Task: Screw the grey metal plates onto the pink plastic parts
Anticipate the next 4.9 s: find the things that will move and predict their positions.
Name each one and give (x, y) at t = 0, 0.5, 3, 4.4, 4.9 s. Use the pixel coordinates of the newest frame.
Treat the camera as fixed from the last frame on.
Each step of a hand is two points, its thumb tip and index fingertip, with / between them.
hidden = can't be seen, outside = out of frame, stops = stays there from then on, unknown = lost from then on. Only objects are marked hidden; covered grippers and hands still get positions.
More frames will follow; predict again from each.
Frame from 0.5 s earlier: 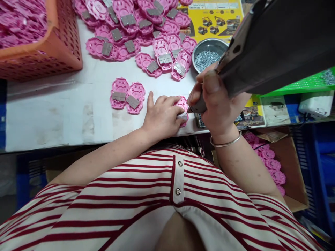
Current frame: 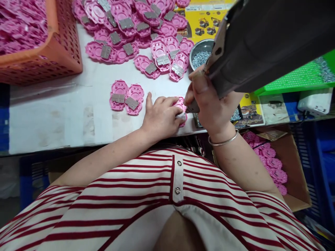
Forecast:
pink plastic part with metal plate: (181, 112) (181, 112) (179, 111) (182, 102) (182, 102)
left hand: (181, 115)/(182, 114) (182, 117)/(182, 113) (181, 123)/(179, 114) (205, 129)/(203, 126) (199, 128)/(197, 128)

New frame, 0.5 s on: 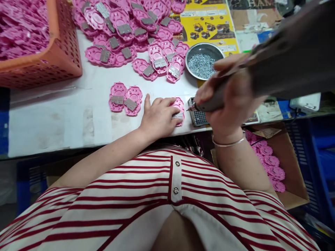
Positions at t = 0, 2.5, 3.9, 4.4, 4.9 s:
pink plastic part with metal plate: (178, 112) (177, 111) (179, 102) (179, 102) (181, 111)
left hand: (180, 117)/(180, 113) (180, 123)/(177, 114) (202, 127)/(200, 125) (196, 126)/(195, 126) (180, 120)/(179, 120)

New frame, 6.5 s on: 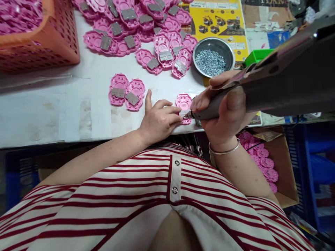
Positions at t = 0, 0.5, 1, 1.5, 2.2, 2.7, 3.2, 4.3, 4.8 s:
grey electric screwdriver: (264, 84) (260, 81) (262, 72) (265, 62) (267, 64) (264, 69) (263, 63) (298, 112) (268, 114)
pink plastic part with metal plate: (184, 109) (184, 109) (184, 109) (185, 109) (185, 109) (185, 109) (185, 108) (182, 106) (166, 59)
left hand: (184, 120)/(182, 123) (183, 120)/(182, 122) (184, 120)/(183, 121) (183, 121)/(184, 121) (183, 120)/(183, 122) (183, 121)/(184, 122) (183, 120)/(184, 121) (186, 123)/(185, 101) (168, 77)/(167, 51)
right hand: (229, 98)/(207, 80) (214, 98)/(203, 85) unknown

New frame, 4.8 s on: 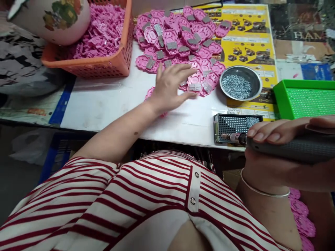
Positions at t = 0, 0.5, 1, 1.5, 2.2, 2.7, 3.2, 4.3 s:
grey electric screwdriver: (293, 145) (292, 147) (320, 159) (325, 162) (320, 159) (316, 158) (309, 143) (303, 121)
pink plastic part with metal plate: (163, 114) (171, 108) (205, 122) (203, 123) stops
pink plastic part with metal plate: (151, 96) (158, 98) (194, 111) stops
left hand: (193, 96)/(196, 76) (171, 122)/(174, 108) (204, 136)/(208, 120) (198, 129)/(203, 123) (197, 129)/(200, 126) (201, 126)/(203, 123) (204, 129)/(204, 126) (202, 130)/(202, 128)
right hand: outside/(316, 122) outside/(305, 119) outside/(318, 134) outside/(314, 138) outside/(315, 136) outside/(311, 137) (285, 119)/(271, 106) (287, 115)/(263, 106)

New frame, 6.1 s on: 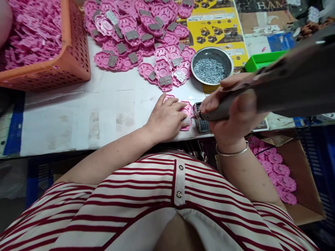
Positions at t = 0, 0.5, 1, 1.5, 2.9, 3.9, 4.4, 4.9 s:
grey electric screwdriver: hidden (296, 107) (293, 100) (279, 114) (272, 106) (288, 101) (270, 96) (256, 91)
left hand: (186, 120)/(186, 119) (184, 121)/(184, 116) (184, 122)/(183, 117) (184, 129)/(183, 115) (185, 127)/(182, 118) (184, 129)/(182, 115) (185, 127)/(182, 116) (185, 125)/(180, 119)

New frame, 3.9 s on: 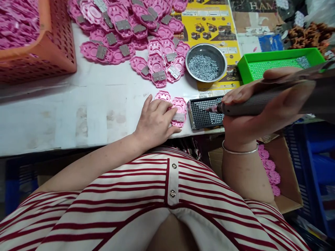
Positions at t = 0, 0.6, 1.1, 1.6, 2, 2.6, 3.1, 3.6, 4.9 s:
grey electric screwdriver: (277, 98) (261, 92) (248, 87) (247, 86) (247, 93) (269, 99) (285, 90) (276, 102) (249, 83)

